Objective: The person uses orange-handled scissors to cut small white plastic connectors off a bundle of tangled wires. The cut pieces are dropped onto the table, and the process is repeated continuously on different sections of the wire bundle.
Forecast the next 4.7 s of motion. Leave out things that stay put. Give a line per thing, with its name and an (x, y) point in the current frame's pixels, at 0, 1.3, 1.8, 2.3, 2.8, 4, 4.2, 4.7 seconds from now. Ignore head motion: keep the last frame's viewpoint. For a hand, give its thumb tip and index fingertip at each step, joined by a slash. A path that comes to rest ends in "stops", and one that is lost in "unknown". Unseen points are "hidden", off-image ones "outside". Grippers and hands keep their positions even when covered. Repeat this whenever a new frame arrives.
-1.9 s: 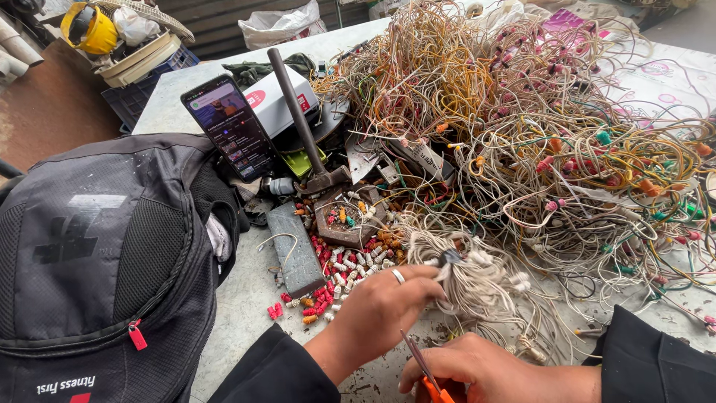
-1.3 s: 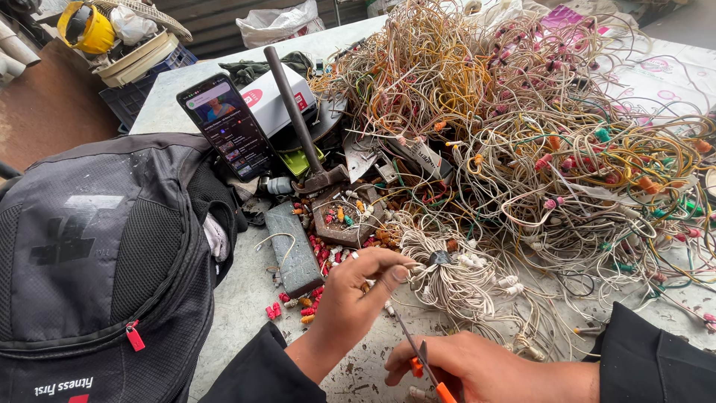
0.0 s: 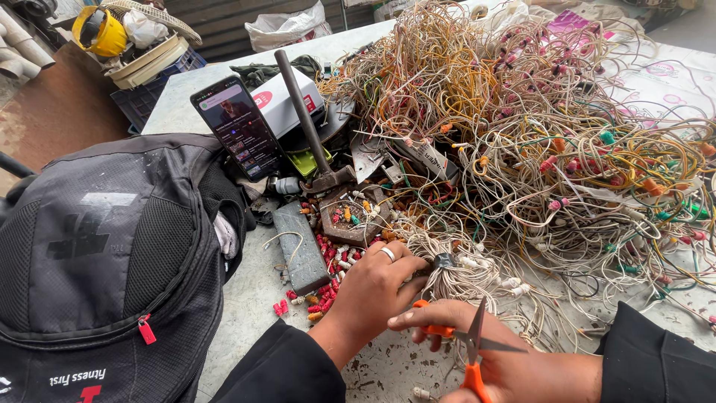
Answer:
orange-handled scissors: (471, 349) (418, 377) (422, 380) (446, 331) (436, 320) (439, 320) (437, 321) (434, 335)
taped bundle of white wires with connectors: (459, 274) (482, 283) (479, 285) (469, 279) (460, 276) (465, 280) (460, 280) (468, 280)
left hand: (424, 280)/(422, 266) (439, 281)/(459, 244) (455, 295)/(451, 273) (425, 275)/(419, 257) (397, 255)/(401, 246) (419, 288)/(416, 274) (419, 291)/(416, 277) (390, 263)/(393, 260)
right hand: (446, 402)/(411, 319) (427, 397)/(395, 377) (427, 397)/(398, 380) (446, 382)/(405, 330) (425, 345)/(414, 343) (420, 358)/(418, 339) (419, 360)/(425, 347) (417, 376)/(429, 363)

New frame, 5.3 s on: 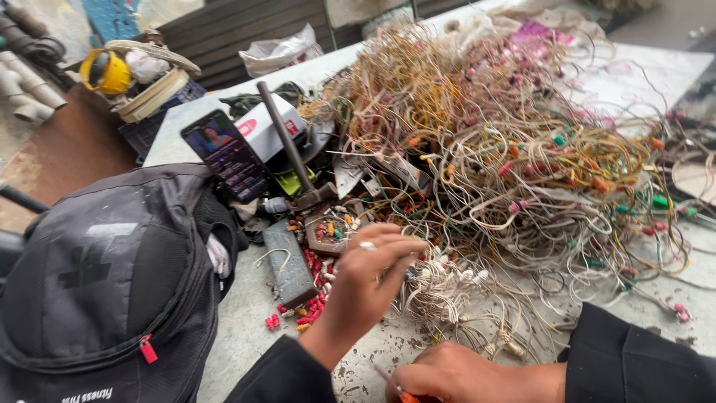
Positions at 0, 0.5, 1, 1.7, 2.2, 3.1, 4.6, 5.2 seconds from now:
orange-handled scissors: (401, 392) (404, 389) outside (406, 342) (419, 318) (406, 343) (425, 307) (428, 303)
taped bundle of white wires with connectors: (439, 289) (438, 305) (411, 288) (406, 274) (417, 274) (417, 278) (393, 280) (393, 280)
left hand: (411, 258)/(419, 245) (439, 305)/(441, 289) (391, 250)/(390, 241) (361, 256)/(364, 240) (392, 286)/(386, 273) (361, 259)/(362, 256) (318, 362)/(295, 378) (338, 317)/(338, 309)
right hand: outside/(410, 398) outside/(398, 400) outside (412, 376)/(391, 361) (402, 345)/(401, 329) (392, 385)/(409, 368) (416, 314)/(398, 316) (419, 308)/(397, 311)

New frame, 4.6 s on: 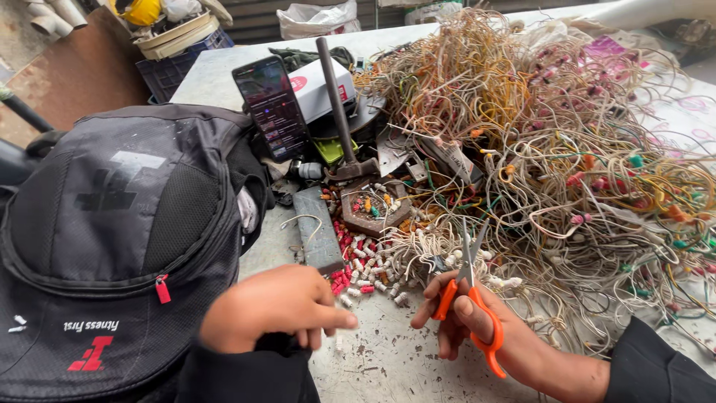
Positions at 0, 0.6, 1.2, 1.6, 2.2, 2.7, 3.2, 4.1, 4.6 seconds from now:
orange-handled scissors: (467, 291) (469, 287) (475, 340) (466, 345) (466, 331) (465, 294) (489, 270) (481, 279) (513, 249)
taped bundle of white wires with connectors: (442, 257) (442, 257) (462, 276) (470, 276) (473, 267) (479, 265) (461, 251) stops
left hand: (351, 324)/(321, 337) (365, 287)/(366, 279) (470, 265)/(485, 253) (466, 275)/(478, 255) (460, 254)/(474, 225) (453, 249)/(461, 229) (433, 250)/(434, 218) (452, 253)/(444, 254) (438, 266)/(450, 258)
right hand: (461, 295)/(432, 295) (463, 290)/(431, 290) (471, 387)/(425, 330) (459, 392)/(419, 334) (463, 379)/(419, 318) (455, 311)/(429, 291) (483, 267)/(460, 243) (466, 283)/(453, 257) (508, 246)/(481, 247)

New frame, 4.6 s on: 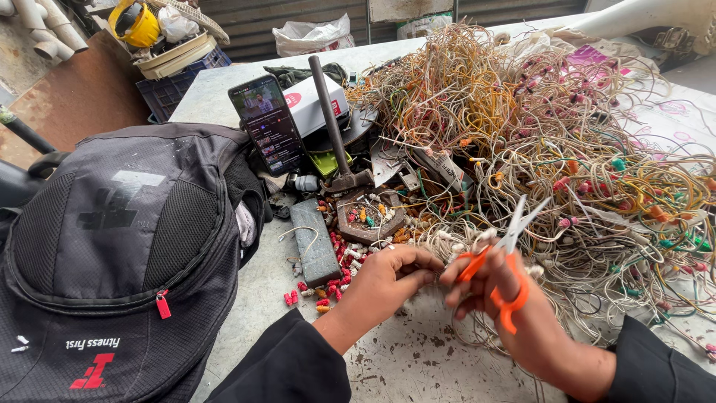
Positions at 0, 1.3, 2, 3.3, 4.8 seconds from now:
orange-handled scissors: (502, 255) (448, 313) stops
taped bundle of white wires with connectors: (453, 257) (470, 269) (466, 269) (472, 275) (464, 268)
left hand: (430, 275)/(441, 266) (418, 258)/(422, 245) (417, 254)/(419, 244) (429, 278)/(429, 266) (424, 242)/(427, 230)
right hand: (497, 252)/(471, 254) (442, 324)/(428, 330) (440, 302)/(428, 330) (434, 323)/(439, 328) (442, 306)/(431, 336)

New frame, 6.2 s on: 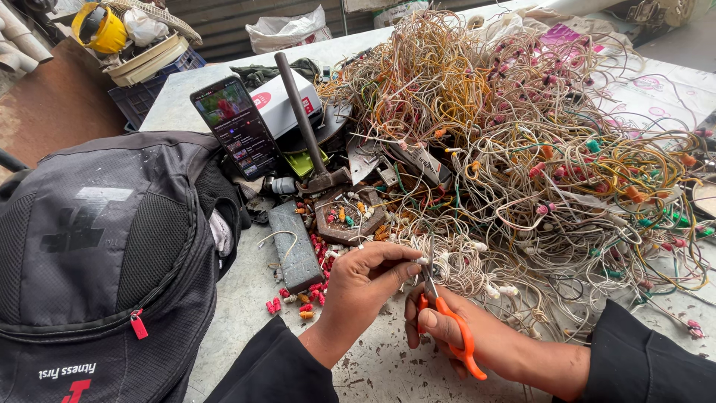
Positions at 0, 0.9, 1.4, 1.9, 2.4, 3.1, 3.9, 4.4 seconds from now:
orange-handled scissors: (437, 305) (440, 305) (428, 325) (427, 339) (437, 301) (433, 303) (436, 302) (439, 303)
left hand: (414, 268)/(419, 255) (414, 268)/(417, 256) (384, 254)/(388, 244) (442, 274)/(441, 245) (409, 245)/(418, 231) (411, 245)/(414, 232) (407, 257)/(412, 244) (412, 266)/(419, 253)
right hand: (424, 310)/(414, 317) (419, 315)/(425, 323) (409, 355)/(414, 347) (433, 378)/(411, 367) (433, 292)/(416, 321) (422, 302)/(414, 328) (419, 306)/(419, 323) (417, 310)/(421, 322)

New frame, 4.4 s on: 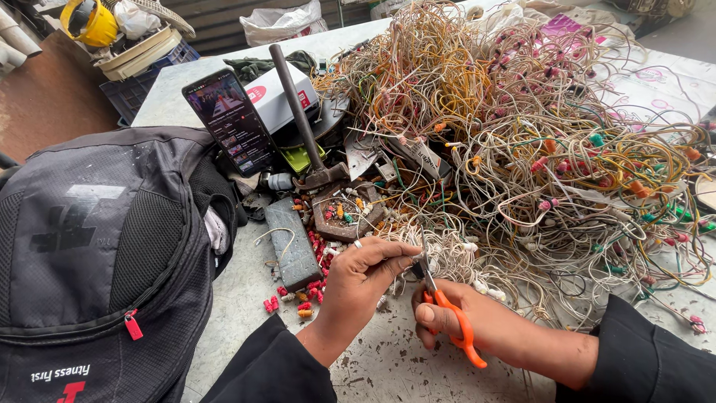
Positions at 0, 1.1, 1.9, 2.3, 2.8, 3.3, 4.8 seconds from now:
orange-handled scissors: (437, 300) (436, 356) (447, 329) (441, 292) (404, 281) (500, 234) (432, 316)
taped bundle of white wires with connectors: (447, 262) (451, 269) (450, 256) (452, 252) (452, 252) (431, 260) (445, 260)
left hand: (410, 263)/(417, 250) (431, 285)/(428, 266) (422, 261)/(423, 247) (448, 311)/(430, 237) (411, 290)/(428, 237) (434, 274)/(428, 257) (404, 243)/(408, 238)
right hand: (415, 308)/(419, 319) outside/(421, 367) (416, 382)/(406, 280) (433, 322)/(434, 244) (421, 334)/(416, 257) (489, 277)/(465, 218) (430, 344)/(412, 304)

